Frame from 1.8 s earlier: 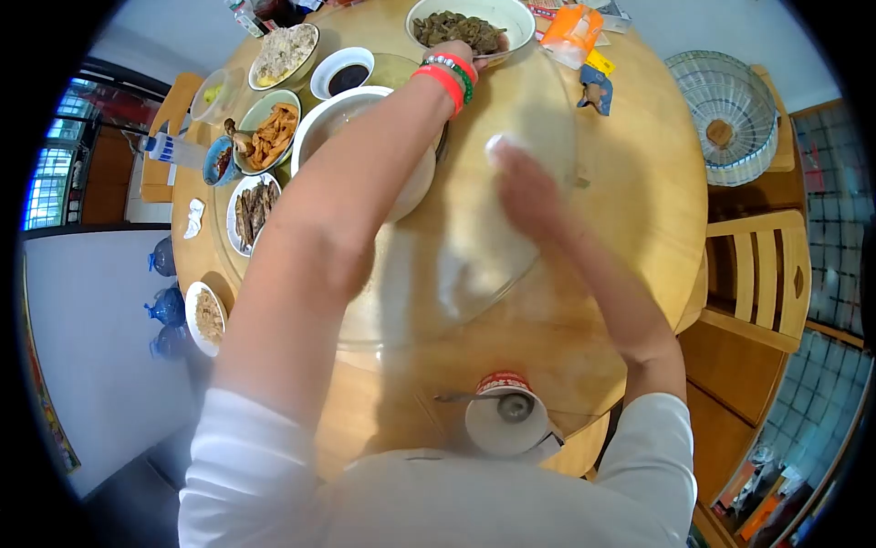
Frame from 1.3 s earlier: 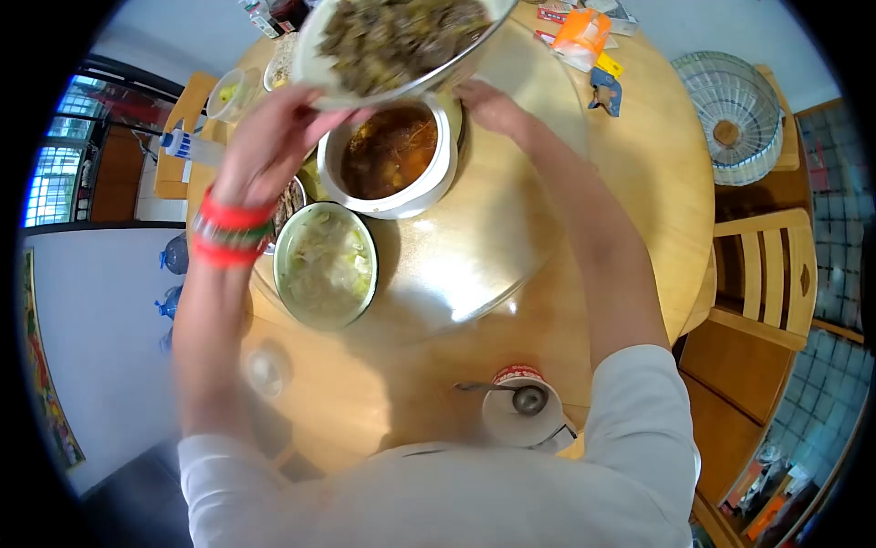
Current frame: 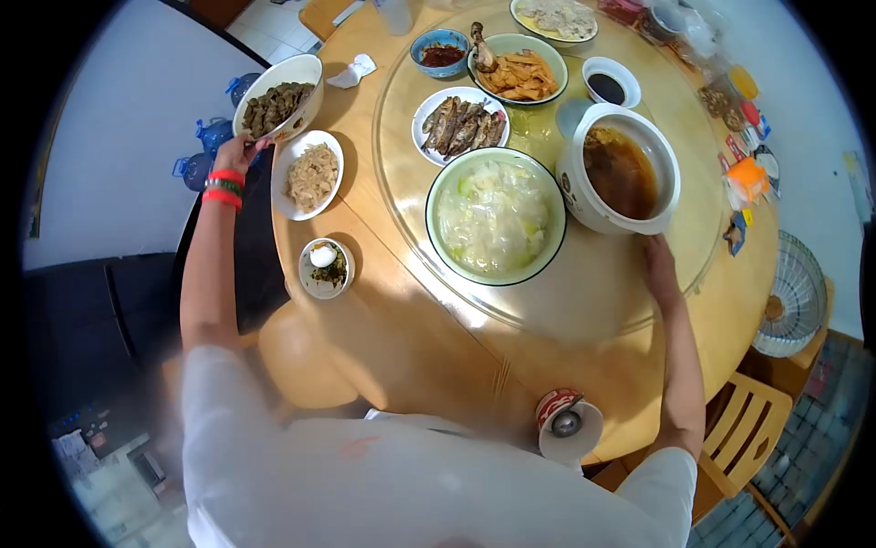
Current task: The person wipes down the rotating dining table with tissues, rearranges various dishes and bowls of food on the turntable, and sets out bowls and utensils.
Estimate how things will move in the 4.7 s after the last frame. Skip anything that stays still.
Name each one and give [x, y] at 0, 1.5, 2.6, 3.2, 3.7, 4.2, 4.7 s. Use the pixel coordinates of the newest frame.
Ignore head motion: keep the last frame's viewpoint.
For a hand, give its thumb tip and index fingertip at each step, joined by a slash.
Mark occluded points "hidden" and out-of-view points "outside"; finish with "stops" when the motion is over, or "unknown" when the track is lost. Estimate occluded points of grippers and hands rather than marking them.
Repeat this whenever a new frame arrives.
white bowl of dark cooked greens: [279, 101] [335, 61] stops
crumpled white tissue: hidden [690, 286] [717, 331] [661, 321] [668, 291] [703, 270] [668, 288]
red and white paper bowl: [568, 426] [568, 426] [502, 386] [427, 338] [414, 337] stops
metal ladle: [568, 418] [568, 418] [489, 359] [405, 325] [389, 328] stops
left hand: [248, 132]/[255, 130] [459, 379]/[468, 353] [492, 385]/[498, 367] [400, 357]/[404, 342] [405, 364]/[409, 351] [388, 347]/[391, 327] [388, 333]/[392, 309]
right hand: [643, 255]/[638, 228] [670, 307]/[675, 289] [700, 330]/[707, 320] [659, 330]/[658, 318] [647, 308]/[665, 288] [687, 265]/[690, 267] [679, 291]/[673, 283]

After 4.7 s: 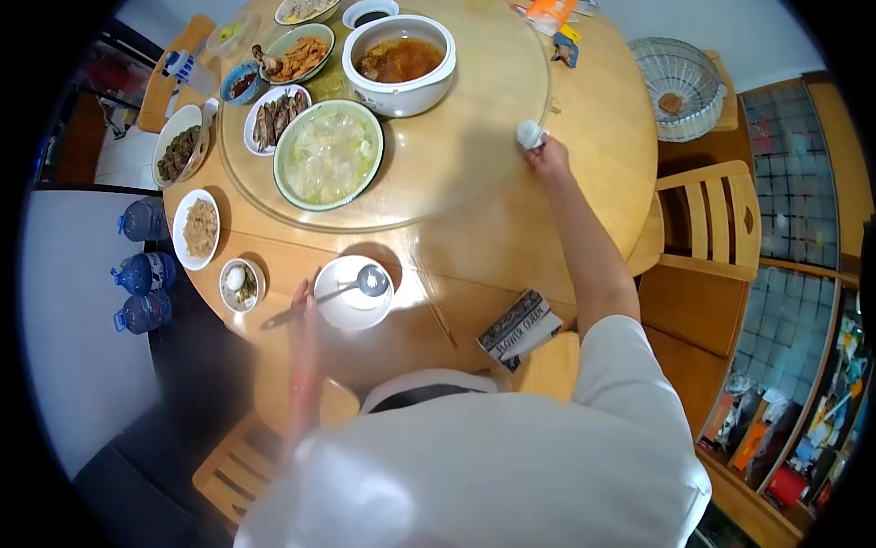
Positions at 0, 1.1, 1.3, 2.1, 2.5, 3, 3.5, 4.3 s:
crumpled white tissue: [530, 134] [347, 228] [360, 221] [525, 248] [547, 340] [604, 333] [605, 180] hidden
pair of wooden chopsticks: [433, 299] [433, 299] [433, 299] [449, 322] [459, 310] [474, 294] [490, 276] [482, 265]
black and white tissue pack: [520, 329] [520, 329] [520, 329] [520, 329] [520, 329] [520, 329] [521, 303] [556, 235]
left hand: [309, 299]/[307, 282] [297, 326]/[296, 314] [296, 335]/[290, 320] [453, 302]/[440, 294] [436, 297]/[431, 287] [472, 322]/[461, 309] [494, 303]/[494, 299] [534, 247]/[529, 248]
right hand: [541, 130]/[532, 128] [357, 234]/[349, 229] [380, 220]/[372, 217] [534, 249]/[530, 247] [565, 338]/[556, 335] [614, 339]/[609, 333] [605, 194]/[604, 187] [574, 61]/[570, 58]

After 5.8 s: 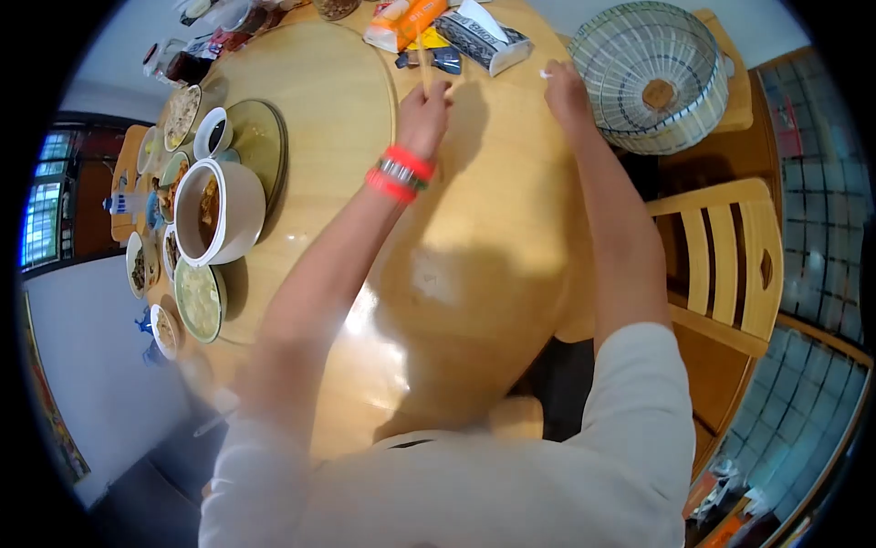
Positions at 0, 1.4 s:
pair of wooden chopsticks: [423, 66] [254, 471]
left hand: [442, 82]/[449, 89] [266, 488]/[278, 481]
right hand: [554, 76]/[550, 72] [334, 427]/[325, 422]

